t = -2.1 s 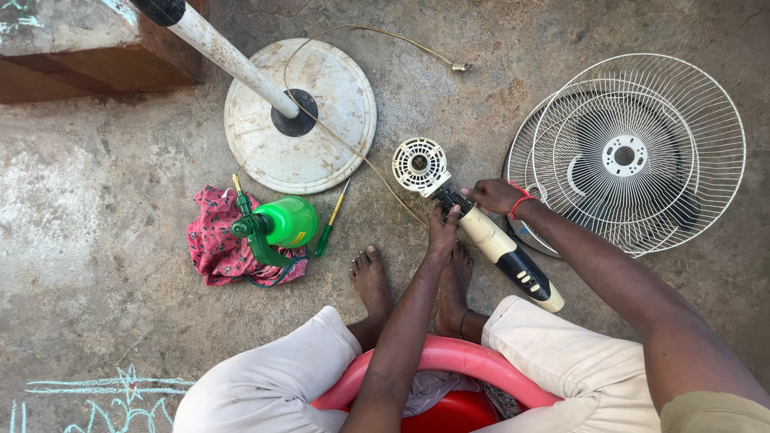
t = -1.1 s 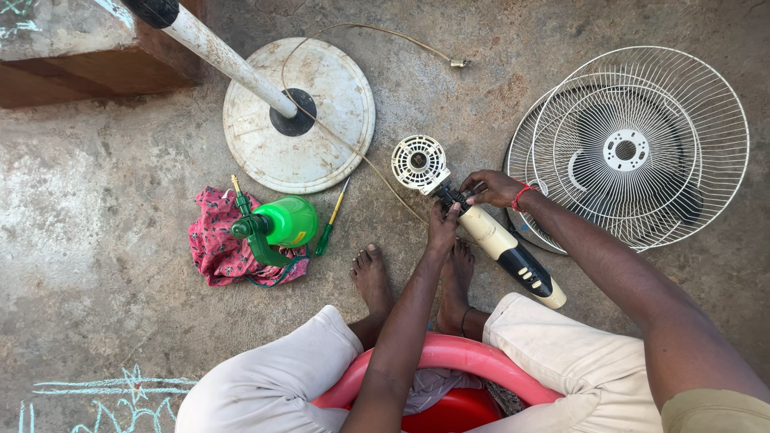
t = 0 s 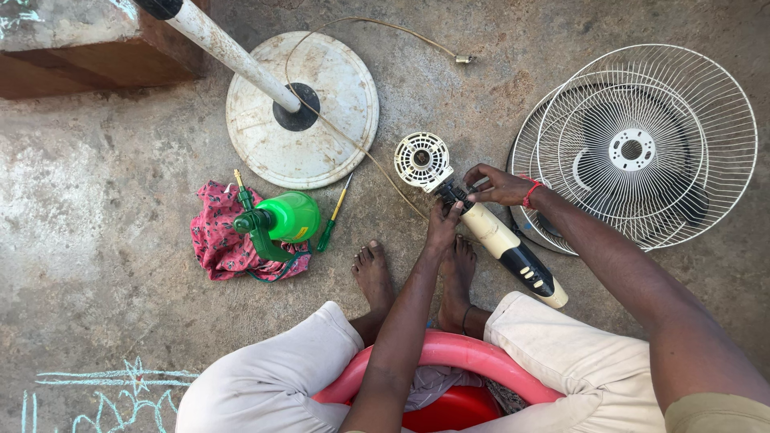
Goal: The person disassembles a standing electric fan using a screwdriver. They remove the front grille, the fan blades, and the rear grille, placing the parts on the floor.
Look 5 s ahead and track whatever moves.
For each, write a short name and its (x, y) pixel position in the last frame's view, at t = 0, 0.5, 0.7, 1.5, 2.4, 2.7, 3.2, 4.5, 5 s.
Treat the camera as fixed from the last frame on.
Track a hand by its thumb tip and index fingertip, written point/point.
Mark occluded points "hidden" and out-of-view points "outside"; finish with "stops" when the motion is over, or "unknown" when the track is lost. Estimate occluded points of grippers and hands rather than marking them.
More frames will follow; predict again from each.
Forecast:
green and yellow screwdriver: (334, 213) (334, 213) (334, 213) (334, 213) (343, 220) (344, 201) hidden hidden hidden
cream and black fan motor assembly: (474, 216) (473, 217) (473, 215) (474, 218) (474, 219) (480, 224) (488, 234) (495, 236) (496, 237)
small black knob: (473, 189) (473, 188) (483, 179) hidden (607, 168) stops
left hand: (459, 204)/(454, 196) (458, 205)/(454, 197) (458, 205)/(453, 196) (458, 205)/(453, 197) (347, 220)/(341, 219) (348, 212)/(342, 200) (392, 179)/(399, 167) (447, 177)/(443, 170) (446, 179)/(439, 165)
right hand: (467, 194)/(467, 180) (468, 197)/(468, 189) (478, 191)/(473, 177) (557, 148)/(569, 126) (444, 211)/(460, 189) (452, 220)/(465, 196) (444, 210)/(465, 180) (455, 189)/(449, 183) (455, 188)/(450, 182)

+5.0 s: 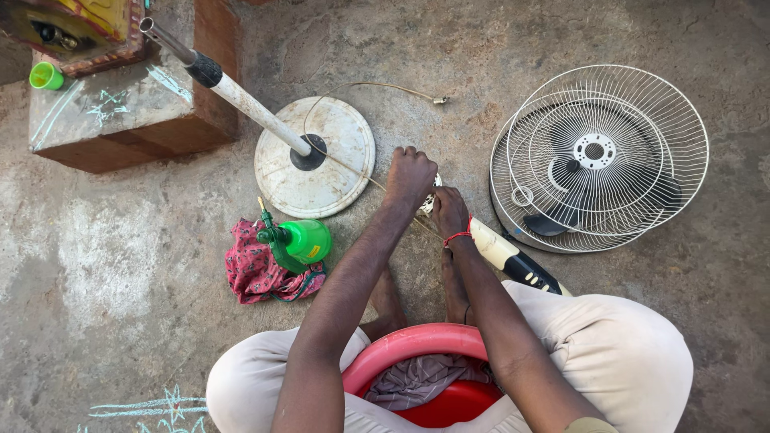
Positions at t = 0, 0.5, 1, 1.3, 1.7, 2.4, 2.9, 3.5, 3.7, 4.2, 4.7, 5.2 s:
left hand: (423, 184)/(416, 173) (419, 179)/(420, 166) (425, 181)/(416, 179) (418, 190)/(411, 193) (429, 179)/(422, 181) (424, 182)/(421, 172) (428, 183)/(424, 173) (428, 176)/(416, 168) (425, 179)/(419, 174) (428, 183)/(427, 170) (435, 183)/(436, 169) (436, 181)/(438, 166)
right hand: (437, 195)/(433, 191) (435, 201)/(435, 196) (420, 214)/(443, 175) (421, 215)/(437, 179) (421, 216)/(440, 186) (420, 217)/(440, 187) (420, 217)/(443, 194) (427, 206)/(435, 187) (427, 202)/(434, 186) (417, 197)/(430, 181) (415, 196)/(428, 177) (413, 203)/(428, 180)

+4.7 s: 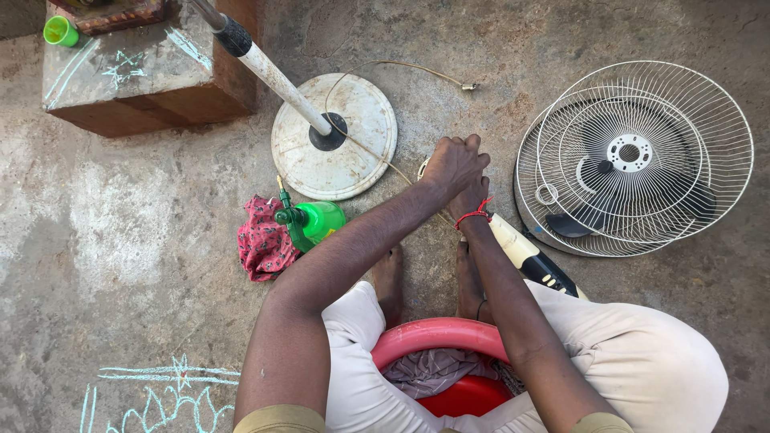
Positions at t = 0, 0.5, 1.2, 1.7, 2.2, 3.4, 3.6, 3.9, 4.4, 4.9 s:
left hand: (462, 173)/(465, 157) (463, 171)/(466, 155) (461, 168)/(464, 153) (456, 167)/(463, 150) (465, 168)/(468, 152) (433, 149)/(426, 141) (431, 148)/(424, 139) (432, 151)/(424, 143) (431, 154)/(426, 144) (436, 165)/(428, 158)
right hand: (437, 184)/(452, 165) (434, 191)/(452, 168) (444, 181)/(453, 173) (446, 187)/(454, 176) (448, 185)/(458, 172) (455, 170)/(463, 162) (479, 163)/(476, 160) (460, 171)/(462, 165) (443, 190)/(446, 163) (446, 186)/(455, 162)

